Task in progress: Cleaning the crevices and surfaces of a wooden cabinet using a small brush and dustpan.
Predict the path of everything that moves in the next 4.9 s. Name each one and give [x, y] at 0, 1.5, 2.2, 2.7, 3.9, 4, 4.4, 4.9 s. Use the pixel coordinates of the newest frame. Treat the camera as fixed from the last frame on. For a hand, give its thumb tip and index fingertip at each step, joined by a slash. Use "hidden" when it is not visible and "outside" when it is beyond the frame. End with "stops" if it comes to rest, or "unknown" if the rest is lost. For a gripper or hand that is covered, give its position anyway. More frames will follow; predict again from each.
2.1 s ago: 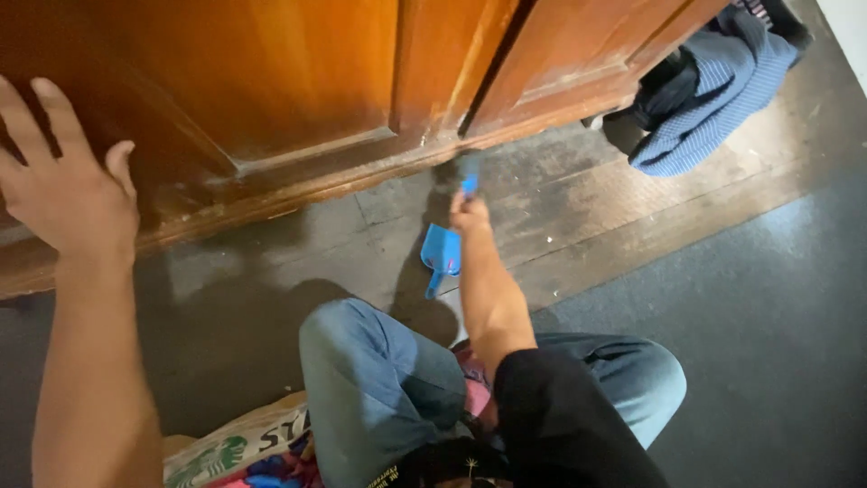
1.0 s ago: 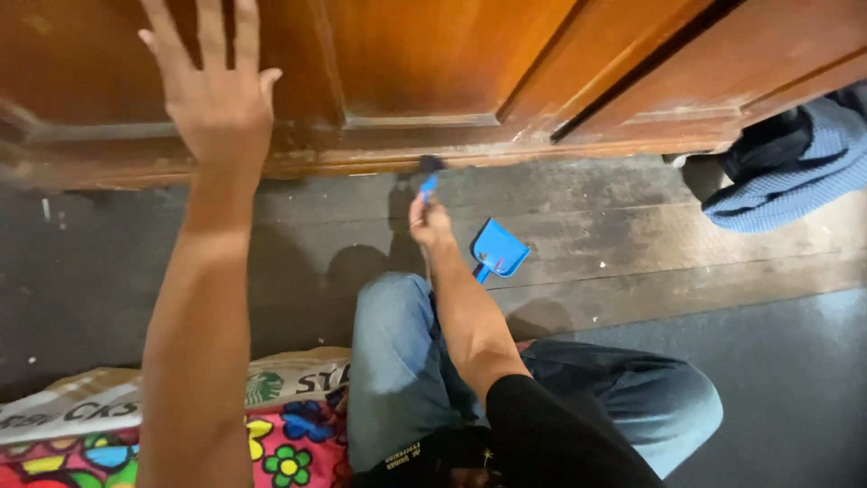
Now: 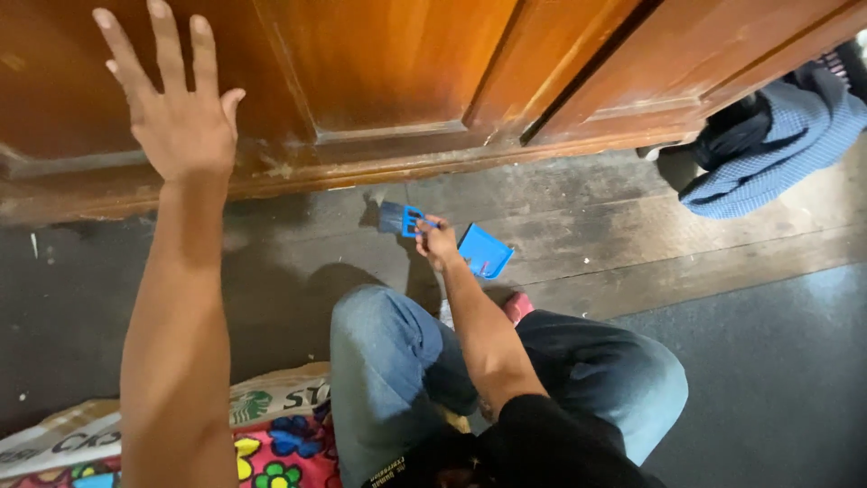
small blue hand brush with black bristles: [409, 221] [415, 203] [376, 225] [434, 212] [484, 167] [431, 175] [466, 171] [331, 208]
left hand: [238, 90]/[200, 9] [219, 89]/[190, 42] [231, 97]/[219, 32] [236, 97]/[222, 28] [241, 102]/[225, 42] [239, 101]/[222, 41] [244, 105]/[229, 38] [238, 95]/[229, 39]
right hand: [429, 226]/[426, 220] [415, 213]/[408, 217] [377, 230]/[376, 228] [429, 222]/[427, 220] [489, 180]/[503, 174] [443, 182]/[453, 174] [471, 179]/[484, 180] [343, 214]/[352, 202]

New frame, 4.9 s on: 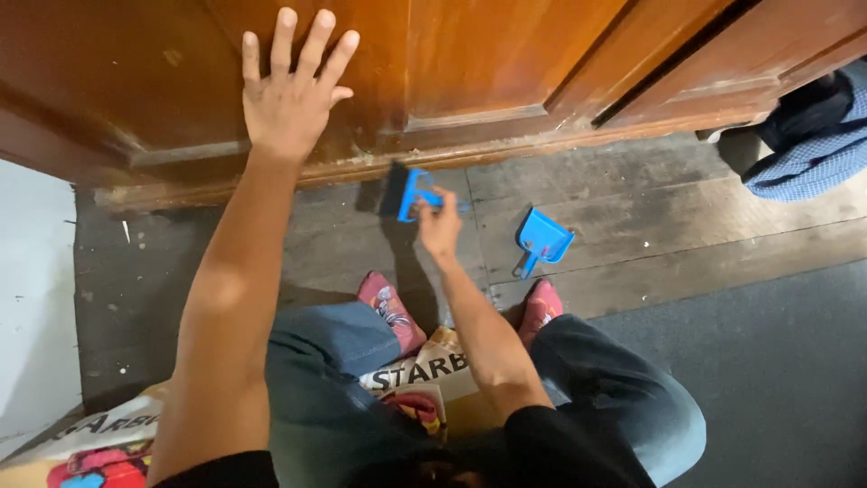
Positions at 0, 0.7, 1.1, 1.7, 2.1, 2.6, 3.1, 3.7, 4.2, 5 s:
small blue hand brush with black bristles: [413, 195] [442, 204] [456, 175] [391, 190] [398, 195] [391, 122] [383, 134] [347, 160] [234, 205] [39, 233]
left hand: [347, 86]/[359, 31] [351, 85]/[357, 31] [348, 87]/[354, 33] [346, 81]/[361, 32] [352, 86]/[364, 34] [365, 138]/[374, 86] [359, 124]/[352, 123] [323, 116]/[316, 142] [213, 218]/[213, 229] [65, 238]/[67, 232]
right hand: [425, 200]/[433, 189] [452, 211]/[456, 195] [461, 189]/[476, 181] [406, 193]/[407, 178] [407, 197]/[399, 162] [402, 125]/[390, 95] [398, 135]/[408, 136] [314, 74]/[352, 63] [320, 63]/[345, 44] [307, 60]/[351, 53]

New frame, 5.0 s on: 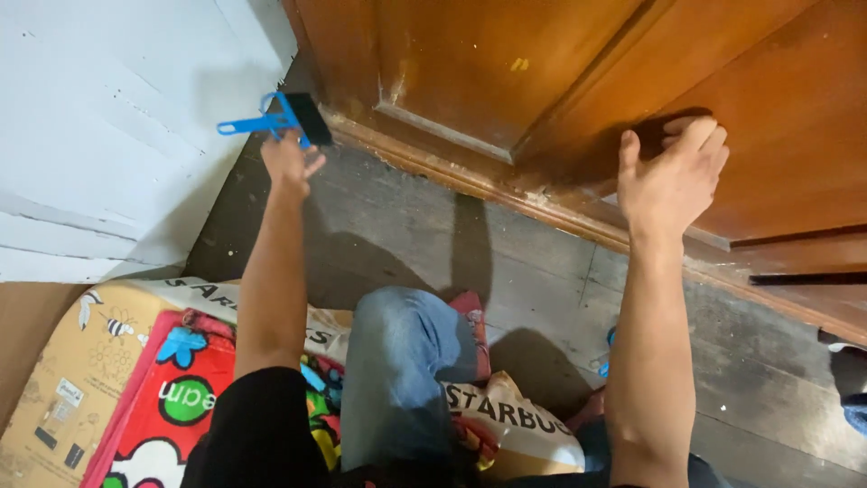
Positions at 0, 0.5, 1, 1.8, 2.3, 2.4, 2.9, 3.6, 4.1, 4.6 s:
small blue hand brush with black bristles: [282, 119] [276, 110] [281, 110] [359, 139] [317, 149] [310, 159] [368, 176] [344, 172] [434, 211] [428, 193]
left hand: [298, 134]/[296, 129] [292, 114]/[290, 122] [298, 118]/[296, 136] [357, 154]/[341, 156] [328, 159]/[317, 166] [324, 165]/[322, 179] [350, 194]/[349, 184] [333, 187]/[329, 166] [417, 220]/[422, 204] [415, 201]/[422, 205]
right hand: [630, 123]/[673, 137] [627, 121]/[671, 137] [628, 121]/[674, 137] [619, 126]/[671, 138] [622, 134]/[674, 140] [620, 128]/[673, 140] [617, 123]/[669, 136] [618, 122]/[667, 135] [622, 127]/[671, 142] [623, 139]/[669, 142]

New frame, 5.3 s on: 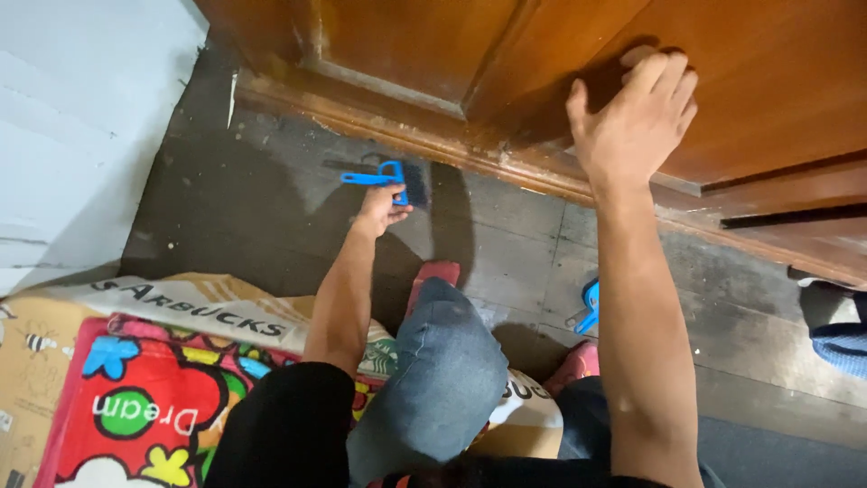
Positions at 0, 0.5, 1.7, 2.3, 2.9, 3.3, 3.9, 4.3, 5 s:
small blue hand brush with black bristles: [394, 180] [386, 176] [353, 201] [402, 166] [452, 197] [259, 122] [320, 85] [351, 105] [373, 105]
left hand: [396, 189]/[398, 189] [394, 178]/[388, 185] [356, 219]/[352, 226] [395, 176]/[385, 176] [433, 204]/[438, 188] [274, 134]/[266, 136] [319, 114]/[313, 112] [350, 144]/[345, 150] [367, 115]/[357, 112]

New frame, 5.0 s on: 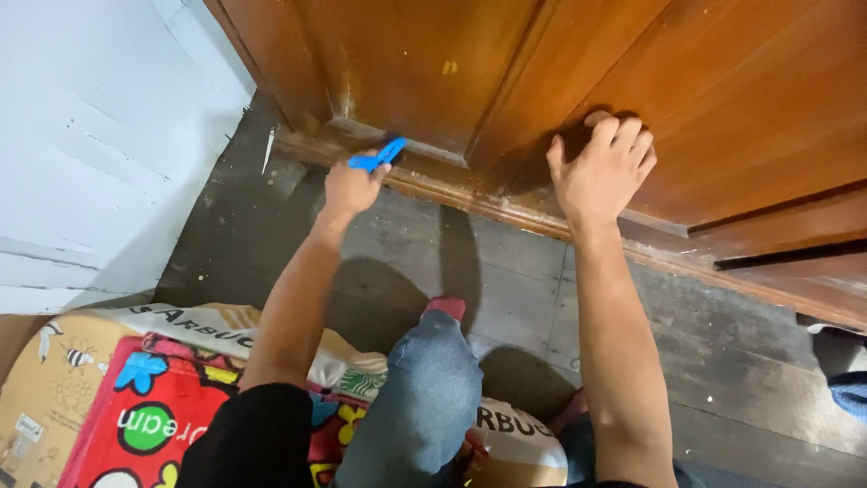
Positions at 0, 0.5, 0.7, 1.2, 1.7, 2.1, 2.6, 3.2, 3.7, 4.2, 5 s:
small blue hand brush with black bristles: [387, 153] [406, 157] [354, 135] [448, 168] [449, 162] [423, 131] [442, 143] [437, 154] [445, 154] [444, 150] [441, 157]
left hand: [382, 161]/[373, 159] [400, 170]/[396, 162] [345, 152]/[351, 146] [439, 175]/[440, 165] [438, 170]/[439, 161] [437, 142]/[439, 134] [441, 154]/[425, 175] [434, 169]/[417, 181] [440, 168]/[428, 175] stops

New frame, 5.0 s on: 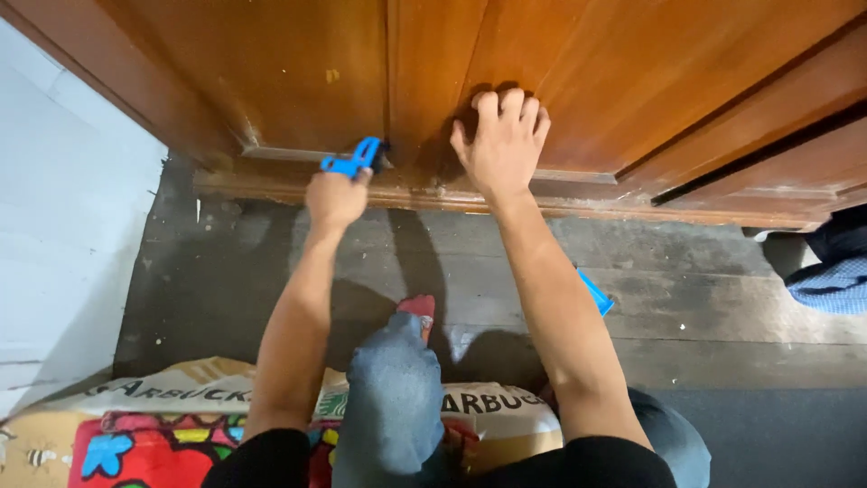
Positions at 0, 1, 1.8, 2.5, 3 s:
small blue hand brush with black bristles: [362, 157] [347, 160] [383, 187] [390, 205] [389, 198]
left hand: [363, 162]/[349, 179] [322, 171]/[344, 150] [359, 194]/[375, 169] [372, 220]/[380, 185] [378, 199]/[369, 197]

